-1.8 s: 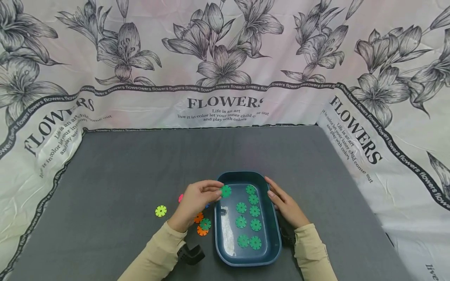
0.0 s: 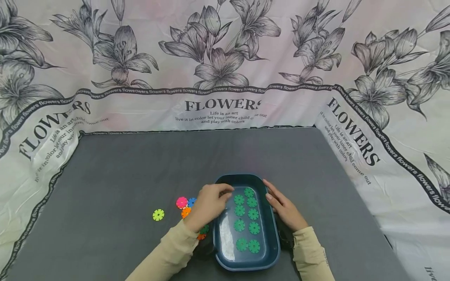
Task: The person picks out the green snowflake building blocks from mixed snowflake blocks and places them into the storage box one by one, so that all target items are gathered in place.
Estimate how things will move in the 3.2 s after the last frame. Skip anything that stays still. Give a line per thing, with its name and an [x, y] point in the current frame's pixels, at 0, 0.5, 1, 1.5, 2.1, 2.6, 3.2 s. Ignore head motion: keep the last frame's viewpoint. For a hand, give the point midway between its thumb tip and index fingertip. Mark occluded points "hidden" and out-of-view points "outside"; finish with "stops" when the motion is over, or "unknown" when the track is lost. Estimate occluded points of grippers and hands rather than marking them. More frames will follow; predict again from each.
green snowflake block: [205, 229] [205, 229] [205, 230] [204, 232] [205, 234] [204, 208] [232, 205]
left hand: [236, 192] [200, 236] [202, 235] [205, 235] [212, 233] [209, 206] [235, 201]

